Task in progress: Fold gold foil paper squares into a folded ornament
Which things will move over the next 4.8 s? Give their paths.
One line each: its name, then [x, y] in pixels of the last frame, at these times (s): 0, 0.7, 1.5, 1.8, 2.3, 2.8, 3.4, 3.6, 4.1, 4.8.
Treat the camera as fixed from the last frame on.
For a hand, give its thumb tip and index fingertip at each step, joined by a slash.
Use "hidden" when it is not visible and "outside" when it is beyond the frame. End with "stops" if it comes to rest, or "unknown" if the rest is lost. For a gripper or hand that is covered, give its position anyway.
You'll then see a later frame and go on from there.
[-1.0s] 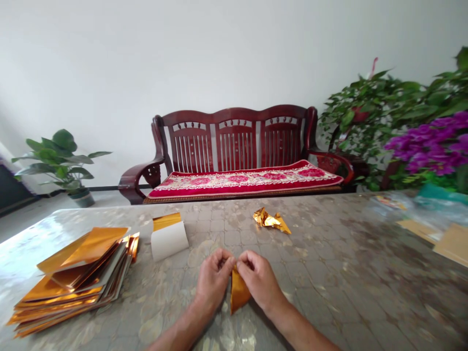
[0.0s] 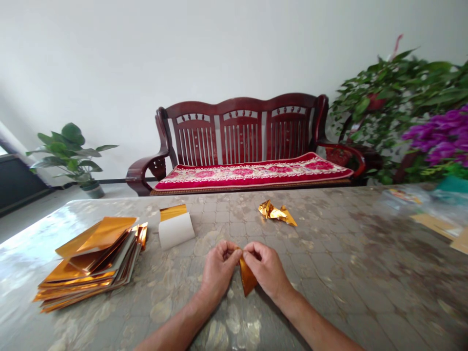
folded gold foil paper: [247, 277] [247, 278] [246, 269] [245, 270] [241, 277] [251, 264] [237, 244] [236, 245] stops
left hand: [242, 250]/[239, 255] [238, 251]/[240, 257] [239, 251]/[239, 259] [243, 257]/[238, 258] [246, 258]/[249, 248] [235, 242]/[234, 248] [221, 236]/[218, 236] [221, 238]/[223, 236] unknown
right hand: [244, 252]/[244, 260] [246, 254]/[245, 261] [244, 247]/[245, 257] [243, 247]/[245, 257] [242, 251]/[235, 257] [245, 246]/[236, 253] [241, 252]/[245, 243] [247, 251]/[245, 251] [250, 255]/[237, 252] [243, 259]/[237, 259]

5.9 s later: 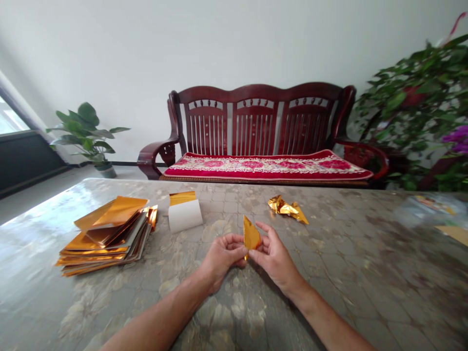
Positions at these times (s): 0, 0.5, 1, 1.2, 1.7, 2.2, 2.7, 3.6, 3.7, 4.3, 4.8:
folded gold foil paper: [251, 236] [258, 235] [258, 238] [258, 238] [257, 242] [255, 243] [256, 246] [250, 247] [249, 247] [248, 252] [246, 249]
left hand: [254, 248]/[247, 243] [252, 251]/[245, 243] [252, 254]/[244, 246] [252, 254]/[242, 246] [246, 255]/[239, 245] [238, 250]/[241, 249] [241, 251]/[243, 250] [235, 246]/[238, 244] [234, 245]/[238, 243] [237, 247]/[242, 250] [235, 245]/[237, 250]
right hand: [248, 249]/[255, 225] [250, 249]/[257, 224] [253, 252]/[253, 230] [253, 254]/[253, 237] [256, 255]/[251, 231] [271, 229]/[265, 221] [268, 233]/[263, 222] [263, 244]/[259, 242] [263, 245]/[257, 243] [261, 251]/[253, 249] [262, 254]/[251, 253]

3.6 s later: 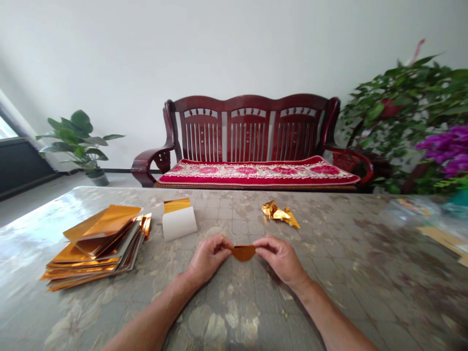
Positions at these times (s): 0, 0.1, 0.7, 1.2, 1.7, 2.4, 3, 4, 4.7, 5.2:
folded gold foil paper: [244, 253] [243, 253] [241, 258] [239, 255] [240, 255] [242, 254] [242, 256] [242, 258] [243, 262] [242, 266]
left hand: [229, 253]/[232, 251] [228, 251]/[232, 250] [231, 253]/[236, 257] [229, 251]/[231, 257] [230, 253]/[234, 259] [231, 255]/[234, 258] [231, 256]/[234, 260] [235, 258]/[238, 262] [238, 262]/[243, 268] [236, 265]/[242, 272]
right hand: [257, 249]/[252, 248] [256, 251]/[250, 249] [255, 256]/[246, 255] [255, 260]/[244, 259] [254, 260]/[247, 261] [254, 257]/[249, 260] [252, 258]/[248, 263] [252, 259]/[242, 262] [250, 262]/[245, 262] [248, 264]/[245, 261]

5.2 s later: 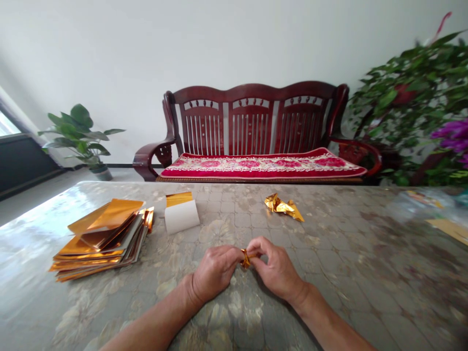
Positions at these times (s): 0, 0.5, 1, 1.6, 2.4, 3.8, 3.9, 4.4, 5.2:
folded gold foil paper: [245, 258] [245, 249] [245, 244] [244, 243] [245, 247] stops
left hand: [239, 258]/[244, 264] [237, 249]/[242, 254] [233, 244]/[238, 245] [234, 250]/[236, 238] [235, 250]/[236, 234] [237, 248]/[239, 242] [237, 248]/[237, 243] [233, 242]/[230, 244] [237, 240]/[228, 240]
right hand: [251, 257]/[248, 254] [253, 249]/[251, 248] [259, 245]/[254, 239] [261, 248]/[252, 234] [264, 249]/[253, 236] [260, 244]/[252, 242] [261, 244]/[253, 242] [257, 242]/[252, 238] [262, 241]/[260, 233]

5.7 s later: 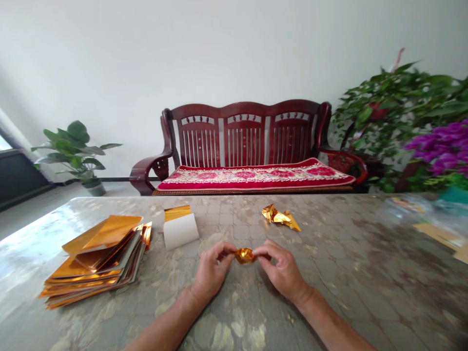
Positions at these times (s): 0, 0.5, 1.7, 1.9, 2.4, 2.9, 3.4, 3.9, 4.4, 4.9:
left hand: [234, 254]/[236, 254] [232, 259]/[243, 264] [235, 263]/[241, 265] [235, 262]/[241, 264] [240, 262]/[244, 268] [239, 260]/[244, 265] [234, 258]/[238, 260] [232, 262]/[236, 246] [226, 259]/[233, 242] [232, 258]/[236, 247]
right hand: [260, 256]/[253, 258] [256, 261]/[247, 262] [253, 264]/[245, 265] [254, 262]/[245, 264] [251, 263]/[243, 266] [255, 260]/[246, 263] [258, 258]/[248, 247] [259, 259]/[249, 244] [261, 257]/[251, 243] [259, 253]/[252, 241]

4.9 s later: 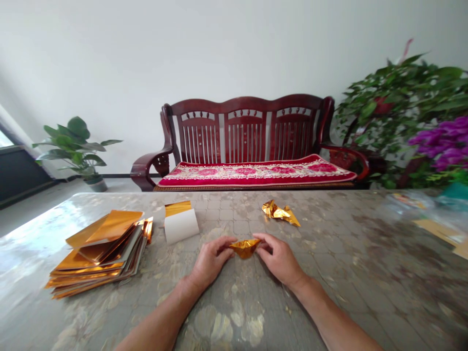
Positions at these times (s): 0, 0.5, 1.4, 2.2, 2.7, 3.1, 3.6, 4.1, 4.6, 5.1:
folded gold foil paper: [244, 248] [245, 248] [244, 230] [252, 233] [251, 232] [250, 235] [250, 234] [252, 231] [247, 234] [247, 237]
left hand: [231, 252]/[236, 242] [232, 252]/[238, 247] [240, 241]/[238, 244] [247, 247]/[238, 246] [245, 249]/[236, 243] [245, 251]/[239, 246] [248, 252]/[241, 241] [246, 255]/[243, 243] [243, 255]/[246, 244] [237, 254]/[244, 246]
right hand: [259, 247]/[252, 235] [258, 247]/[251, 234] [242, 248]/[250, 231] [248, 244]/[256, 231] stops

